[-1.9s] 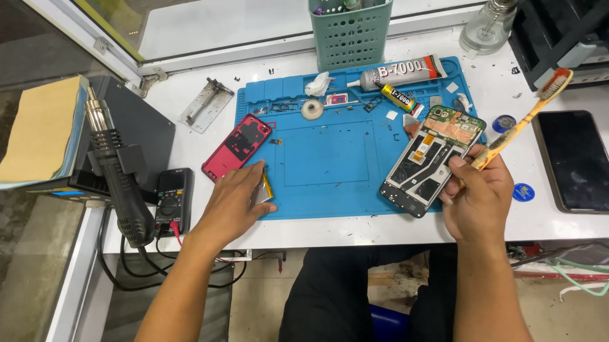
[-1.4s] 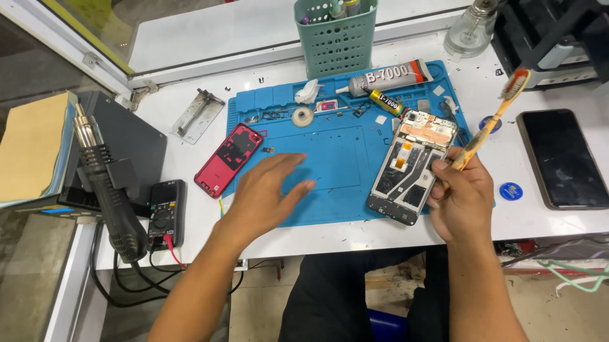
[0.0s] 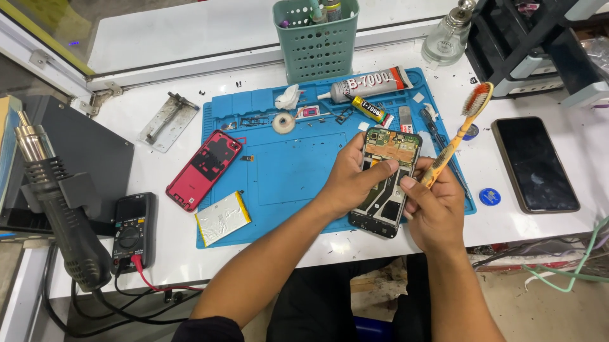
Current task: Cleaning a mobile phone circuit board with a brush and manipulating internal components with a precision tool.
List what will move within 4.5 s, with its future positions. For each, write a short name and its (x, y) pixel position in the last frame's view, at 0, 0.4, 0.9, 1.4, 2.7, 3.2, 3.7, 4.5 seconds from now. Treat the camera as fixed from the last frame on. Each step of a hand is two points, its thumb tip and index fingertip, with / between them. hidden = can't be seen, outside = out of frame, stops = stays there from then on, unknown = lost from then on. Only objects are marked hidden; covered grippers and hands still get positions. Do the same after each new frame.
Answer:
opened phone with exposed circuit board: (384, 182) (383, 187) (380, 191) (384, 191) (402, 178) (393, 176) (391, 171) (395, 175)
orange toothbrush: (455, 143) (451, 144) (447, 141) (451, 140) (481, 139) (466, 142) (451, 150) (452, 153)
left hand: (394, 160)/(390, 139) (394, 163)/(392, 148) (390, 165)/(386, 149) (392, 165)/(392, 147) (396, 177)/(404, 158) (389, 163)/(397, 158) (387, 157)/(395, 152) (392, 161)/(401, 156)
right hand: (406, 181)/(410, 167) (402, 183)/(406, 169) (403, 181)/(405, 168) (406, 182)/(409, 170) (426, 180)/(432, 162) (421, 183)/(423, 163) (418, 193)/(421, 168) (422, 193)/(424, 173)

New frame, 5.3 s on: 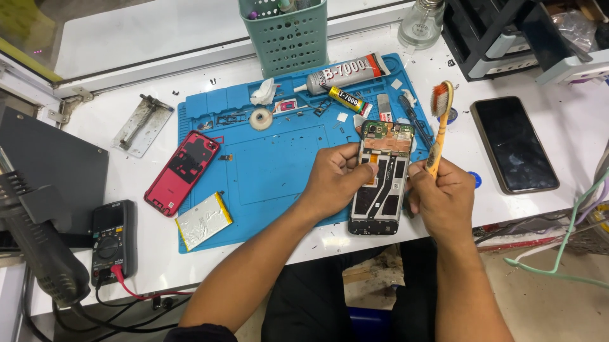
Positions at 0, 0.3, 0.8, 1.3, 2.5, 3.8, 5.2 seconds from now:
opened phone with exposed circuit board: (381, 178) (379, 177) (376, 179) (374, 181) (374, 188) (374, 190) (373, 182)
orange toothbrush: (441, 138) (440, 142) (441, 141) (439, 136) (433, 150) (439, 142) (523, 140)
left hand: (375, 164)/(382, 164) (374, 165)/(376, 168) (372, 166)/(376, 170) (369, 164)/(374, 168) (369, 176)/(368, 186) (381, 162)/(386, 170) (380, 161)/(383, 161)
right hand: (414, 169)/(408, 175) (412, 167)/(406, 175) (413, 166)/(407, 174) (411, 169)/(403, 168) (413, 180)/(407, 185) (412, 173)/(405, 178) (446, 181)/(473, 171)

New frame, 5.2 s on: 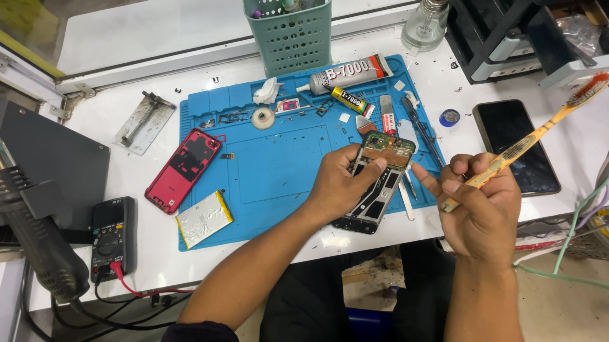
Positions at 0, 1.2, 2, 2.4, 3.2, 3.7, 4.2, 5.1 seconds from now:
opened phone with exposed circuit board: (375, 182) (376, 183) (377, 184) (381, 186) (395, 174) (404, 180) stops
orange toothbrush: (526, 143) (528, 145) (527, 144) (531, 142) (524, 162) (532, 169) (533, 146) (528, 151)
left hand: (383, 161)/(385, 161) (384, 163)/(384, 164) (386, 163)/(388, 162) (390, 165)/(393, 163) (397, 181)/(402, 165) (406, 189)/(406, 174) stops
right hand: (448, 182)/(476, 173) (441, 188)/(471, 177) (432, 182)/(465, 174) (423, 171)/(467, 171) (426, 165)/(448, 190) (435, 168)/(460, 194) (436, 165)/(464, 189) (436, 166)/(457, 186)

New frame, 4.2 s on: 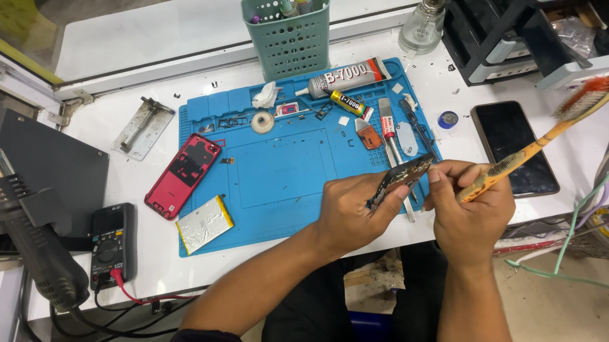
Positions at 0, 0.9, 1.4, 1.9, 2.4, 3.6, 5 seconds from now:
opened phone with exposed circuit board: (400, 181) (401, 182) (401, 182) (403, 183) (402, 183) (391, 204) (389, 200)
orange toothbrush: (531, 149) (526, 153) (517, 152) (505, 147) (508, 156) (519, 146) (497, 142)
left hand: (403, 189)/(404, 179) (403, 190)/(405, 179) (402, 190)/(403, 181) (403, 191)/(399, 192) (403, 190)/(400, 185) (394, 177)/(397, 184) (393, 175)/(397, 177)
right hand: (436, 169)/(463, 192) (435, 169)/(457, 189) (437, 171)/(458, 187) (437, 175)/(454, 188) (437, 176)/(458, 188) (435, 186)/(465, 193) (430, 178)/(453, 186)

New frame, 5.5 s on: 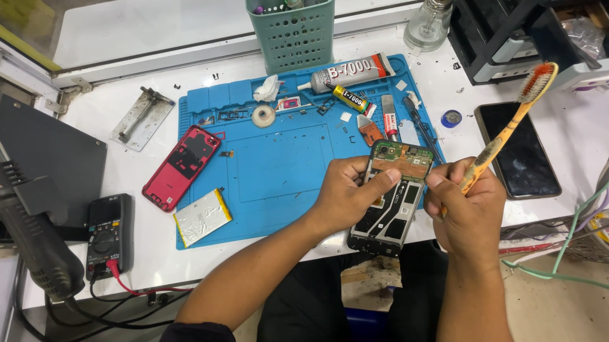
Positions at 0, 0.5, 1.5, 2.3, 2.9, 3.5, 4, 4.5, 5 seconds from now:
opened phone with exposed circuit board: (391, 198) (391, 196) (390, 197) (389, 196) (391, 198) (391, 198) (390, 197) (387, 195) (377, 180)
orange toothbrush: (500, 141) (507, 137) (512, 138) (502, 142) (505, 142) (509, 139) (511, 140) (501, 142) (455, 142)
left hand: (396, 173)/(401, 177) (396, 173)/(399, 178) (398, 173)/(400, 178) (397, 168)/(396, 180) (398, 171)/(402, 175) (398, 172)/(394, 186) (401, 169)/(391, 188) (402, 168)/(400, 181) (374, 150)/(377, 158)
right hand: (431, 178)/(455, 185) (431, 177)/(454, 184) (425, 175)/(452, 181) (428, 173)/(449, 184) (431, 176)/(451, 186) (427, 178)/(451, 185) (426, 180)/(452, 185) (422, 178)/(450, 185) (397, 181)/(423, 183)

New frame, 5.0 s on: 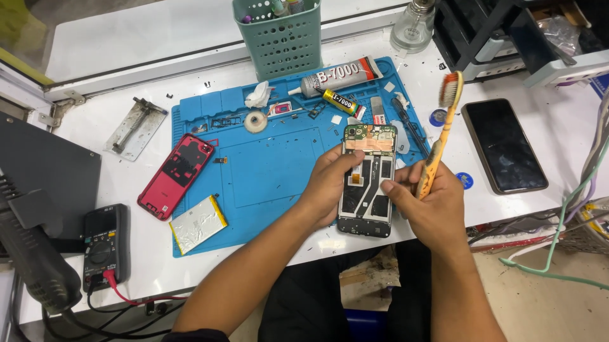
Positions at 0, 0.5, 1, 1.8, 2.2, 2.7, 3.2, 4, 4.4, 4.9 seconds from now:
opened phone with exposed circuit board: (367, 181) (387, 178) (365, 174) (343, 154) (354, 146) (366, 147) (375, 193) (351, 178) (342, 182) (324, 186)
orange toothbrush: (441, 141) (473, 138) (444, 140) (402, 146) (414, 136) (431, 134) (424, 145) (415, 149) (417, 142) (403, 131)
left hand: (363, 151)/(366, 158) (381, 177)/(390, 163) (356, 155)/(365, 149) (335, 128)/(340, 133) (339, 124)/(343, 134) (351, 138)/(354, 142) (395, 234)/(408, 164) (385, 209)/(365, 151) (378, 216)/(354, 159) (360, 215)/(335, 161)
right hand: (387, 180)/(413, 181) (408, 174)/(432, 176) (389, 180)/(408, 181) (381, 189)/(379, 176) (393, 179)/(393, 162) (404, 178)/(403, 161) (413, 194)/(406, 182) (419, 172)/(429, 162) (421, 169)/(418, 162) (393, 154)/(393, 145)

